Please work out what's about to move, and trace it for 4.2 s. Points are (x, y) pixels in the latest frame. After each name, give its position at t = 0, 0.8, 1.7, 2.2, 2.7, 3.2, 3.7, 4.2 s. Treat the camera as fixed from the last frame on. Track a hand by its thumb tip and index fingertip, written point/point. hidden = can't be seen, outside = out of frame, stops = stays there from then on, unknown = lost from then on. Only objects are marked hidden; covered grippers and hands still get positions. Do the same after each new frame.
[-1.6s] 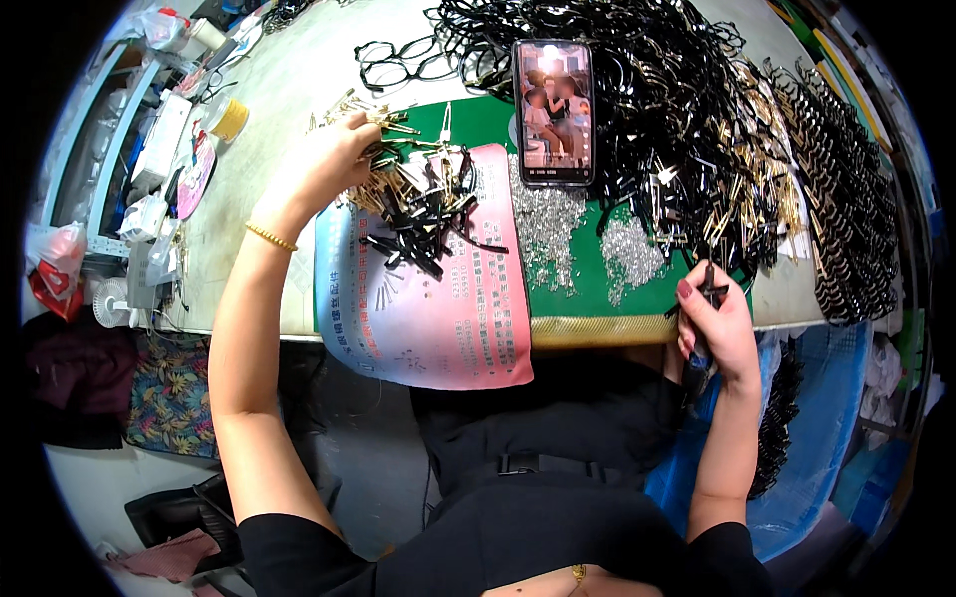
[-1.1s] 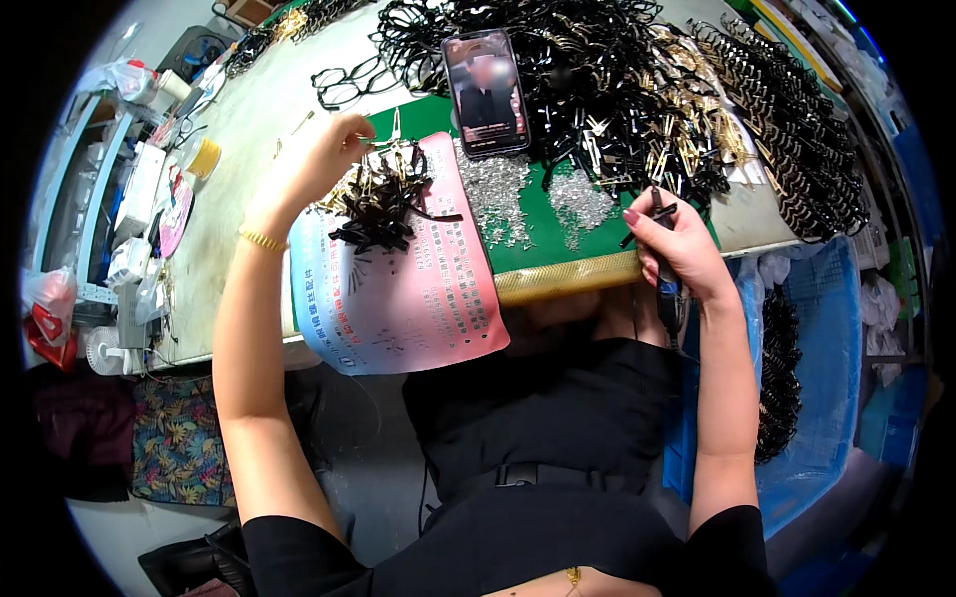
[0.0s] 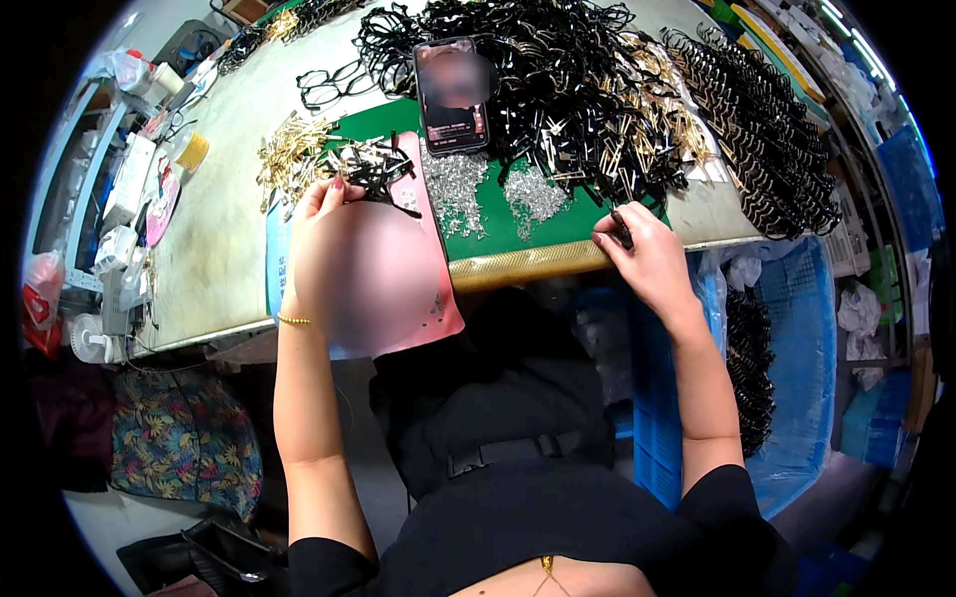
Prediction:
small electric screwdriver: (623, 233) (596, 260) hidden hidden (544, 261) (538, 280) (459, 237) (430, 204)
black and gold temple arm: (615, 224) (577, 265) (465, 219) (455, 228) (469, 227) (482, 220) (369, 212) (286, 212)
left hand: (341, 179)/(353, 187) (523, 305)/(525, 295) (469, 260)/(474, 245) (458, 273)/(457, 251) (460, 269)/(471, 258) (469, 270)/(472, 249) (369, 250)/(358, 218) (291, 216)/(285, 213)
right hand: (599, 236)/(609, 233) (553, 261)/(559, 259) (576, 261)/(550, 234) (580, 259)/(545, 231) (520, 259)/(504, 246) (497, 250)/(486, 240) (455, 258)/(448, 218) (399, 220)/(399, 205)

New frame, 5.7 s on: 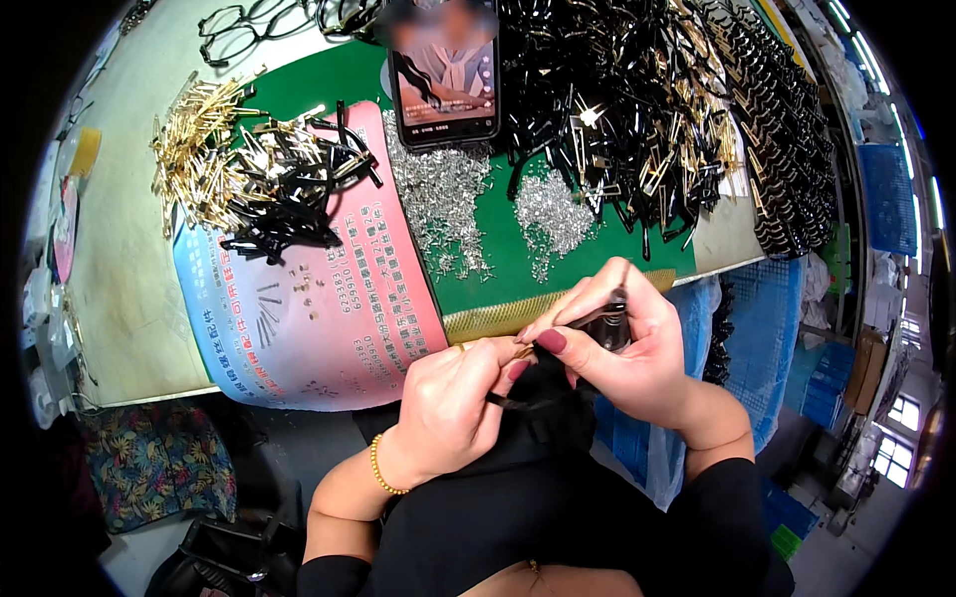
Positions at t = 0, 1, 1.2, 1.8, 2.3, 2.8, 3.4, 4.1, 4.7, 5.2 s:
small electric screwdriver: (609, 328) hidden hidden hidden (574, 371) (521, 311) (696, 135) hidden hidden hidden
black and gold temple arm: (508, 403) (422, 287) (443, 293) (433, 323) (457, 322) (417, 345) (409, 329) (399, 310) (450, 288) (420, 269)
black and gold temple arm: (575, 321) (399, 231) (431, 234) (426, 240) (455, 231) (344, 243) (227, 265) (371, 232) (447, 227) (330, 230)
black eyeglass frame: hidden hidden hidden hidden hidden hidden hidden (418, 338) (435, 340) (417, 368)
left hand: (515, 366)/(526, 349) (409, 290)/(421, 277) (420, 296)/(430, 290) (424, 316)/(432, 289) (444, 305)/(442, 274) (400, 309)/(403, 273) (276, 295)/(264, 255) (397, 305)/(410, 275) (422, 284)/(443, 255) (365, 268)/(372, 254)
right hand: (537, 337)/(558, 310) (565, 298)/(518, 256) (565, 297)/(519, 258) (549, 307)/(497, 258) (509, 319)/(470, 272) (516, 340)/(511, 264) (664, 71)/(668, 94) (560, 310)/(513, 275) (565, 304)/(508, 251) (537, 332)/(469, 294)

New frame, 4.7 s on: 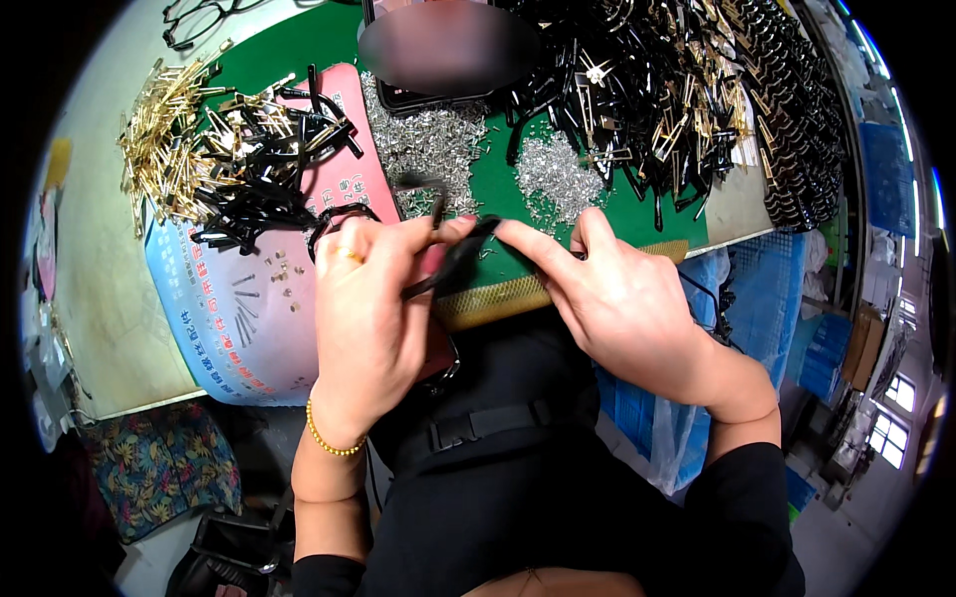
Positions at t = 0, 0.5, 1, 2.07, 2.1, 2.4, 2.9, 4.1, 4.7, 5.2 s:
small electric screwdriver: hidden hidden (508, 283) (499, 272) (498, 272) (495, 279) (484, 271) hidden hidden hidden
black and gold temple arm: (445, 266) (409, 247) (376, 229) (376, 224) (376, 222) (377, 218) (387, 225) (223, 374) (393, 448) (337, 414)
black and gold temple arm: (439, 197) (308, 207) (321, 218) (326, 207) (323, 205) (327, 204) (343, 211) (241, 134) (223, 119) (214, 122)
black eyeglass frame: (430, 325) (412, 356) (415, 370) (415, 373) (415, 372) (419, 371) (414, 373) (374, 266) (363, 245) (363, 221)
left hand: (413, 263)/(436, 229) (348, 249)/(355, 232) (371, 261)/(380, 246) (378, 259)/(382, 250) (378, 259)/(382, 249) (379, 258)/(381, 246) (378, 266)/(376, 242) (230, 365)/(225, 336) (407, 366)/(394, 378) (401, 345)/(379, 346)
right hand: (572, 279)/(509, 221) (543, 312)/(467, 272) (519, 309)/(436, 285) (501, 297)/(418, 266) (500, 296)/(416, 266) (499, 297)/(416, 268) (484, 286)/(430, 260) (578, 281)/(514, 240) (570, 281)/(497, 231) (515, 332)/(429, 297)

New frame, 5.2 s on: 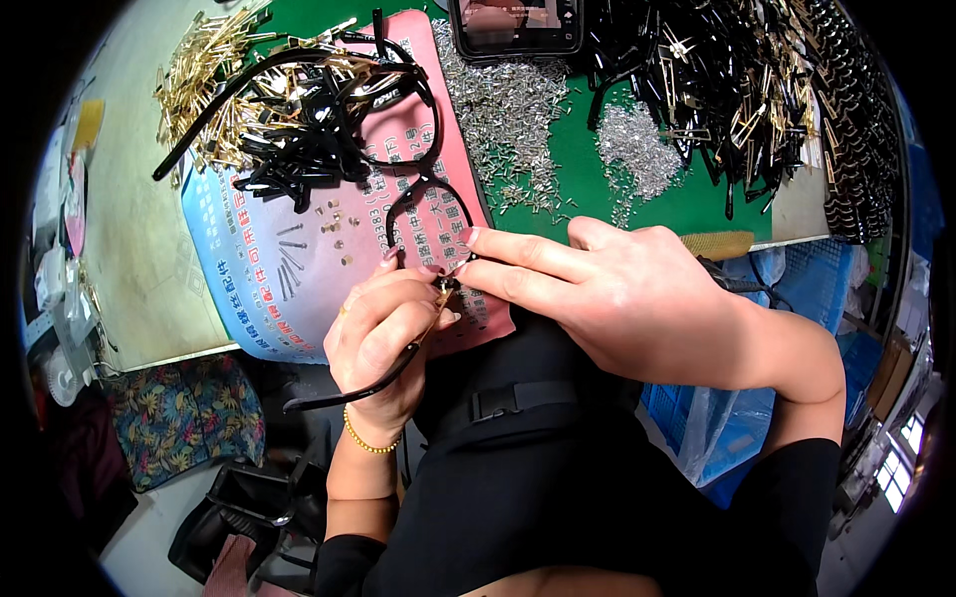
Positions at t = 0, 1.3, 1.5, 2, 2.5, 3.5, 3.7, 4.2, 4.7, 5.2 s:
small electric screwdriver: hidden hidden (582, 87) (701, 105) (712, 252) (694, 334) (701, 328) (645, 365) (649, 341) (652, 315)
black and gold temple arm: (381, 381) (344, 413) (99, 288) (145, 238) stops
black and gold temple arm: (261, 66) (252, 57) (174, 178) (134, 315) stops
black eyeglass frame: (426, 176) (429, 204) (225, 391) (165, 330) stops
black and gold temple arm: hidden hidden hidden hidden (665, 237) (625, 326) (622, 319) (609, 361) (533, 249) (536, 210)
left hand: (456, 310)/(433, 310) (448, 338)/(427, 326) (179, 397)/(153, 339) (185, 195)/(178, 191) (230, 132)/(210, 146) (558, 338)/(580, 313) (554, 337)/(573, 313) (550, 371)/(578, 343) (512, 302)/(518, 284) (539, 273)/(547, 251)
right hand: (577, 307)/(493, 262) (625, 207)/(619, 179) (634, 113)/(633, 96) (698, 108)/(693, 88) (665, 254)/(664, 233) (637, 336)/(619, 304) (645, 339)/(627, 307) (627, 383)/(652, 357) (674, 259)/(649, 217) (666, 253)/(631, 210)

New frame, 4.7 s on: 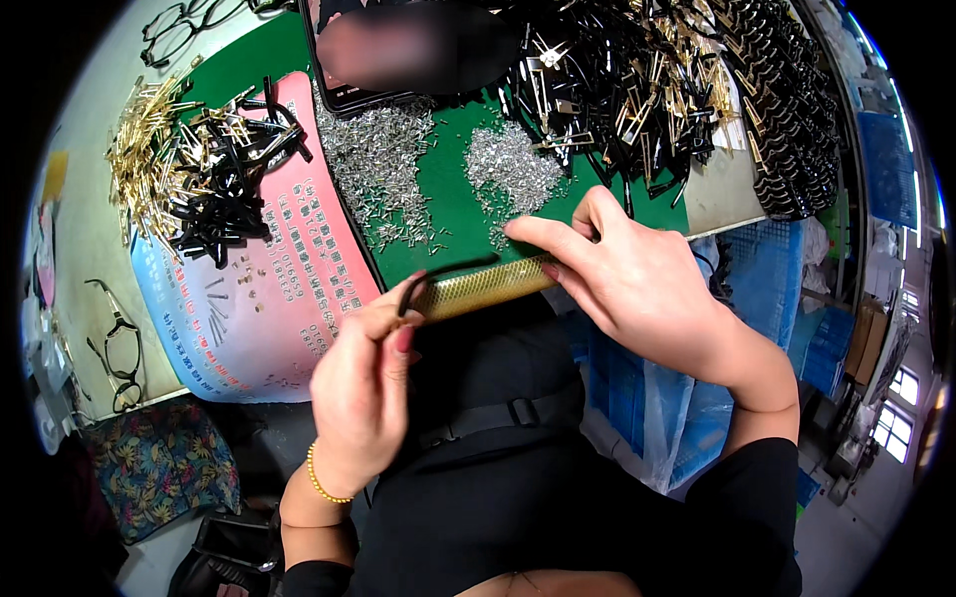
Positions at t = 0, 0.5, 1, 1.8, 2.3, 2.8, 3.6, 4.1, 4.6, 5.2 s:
small electric screwdriver: (537, 356) (534, 330) (531, 303) (412, 257) (242, 159) (579, 287) (583, 294) (582, 284) (561, 291) (531, 299)
black and gold temple arm: (418, 281) (411, 244) (403, 206) (251, 257) (134, 293) (71, 322) (433, 422) (407, 373) (383, 323) (326, 331)
black and gold temple arm: hidden hidden hidden hidden hidden hidden (545, 287) (471, 261) (474, 219) (399, 210)
left hand: (403, 333)/(408, 315) (418, 302)/(428, 281) (400, 286)/(410, 262) (300, 300)/(273, 253) (141, 229)/(133, 213) (100, 264)/(103, 248) (482, 346)/(479, 327) (446, 330)/(446, 313) (457, 295)/(468, 266) (401, 283)/(414, 259)
right hand: (569, 270)/(534, 232) (562, 265)/(514, 228) (504, 296)/(449, 243) (421, 265)/(399, 218) (292, 166)/(286, 145) (498, 301)/(519, 277) (519, 296)/(529, 273) (552, 295)/(549, 250) (566, 267)/(519, 231) (502, 300)/(456, 249)

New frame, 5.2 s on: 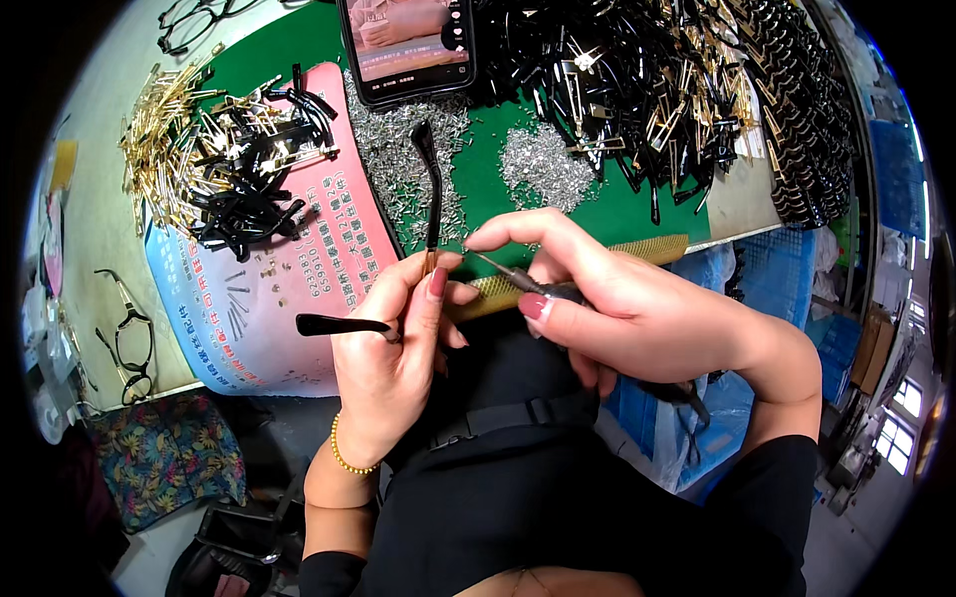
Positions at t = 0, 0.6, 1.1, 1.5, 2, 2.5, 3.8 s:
small electric screwdriver: (568, 301) (547, 305) outside outside (682, 28) (711, 29) hidden
black and gold temple arm: (356, 325) (451, 352) (265, 347) (273, 360) (288, 360) (279, 371) (202, 337)
black and gold temple arm: (435, 206) (476, 219) (230, 239) (236, 248) (243, 246) (236, 240) (181, 263)
left hand: (435, 280)/(448, 256) (436, 287)/(443, 250) (278, 273)/(283, 245) (285, 278)/(291, 249) (289, 276)/(293, 241) (288, 279)/(292, 241) (266, 262)/(270, 226)
right hand: (541, 301)/(493, 248) (516, 320)/(505, 247) outside outside (646, 6)/(663, 29) outside/(686, 30) (555, 265)/(499, 222)

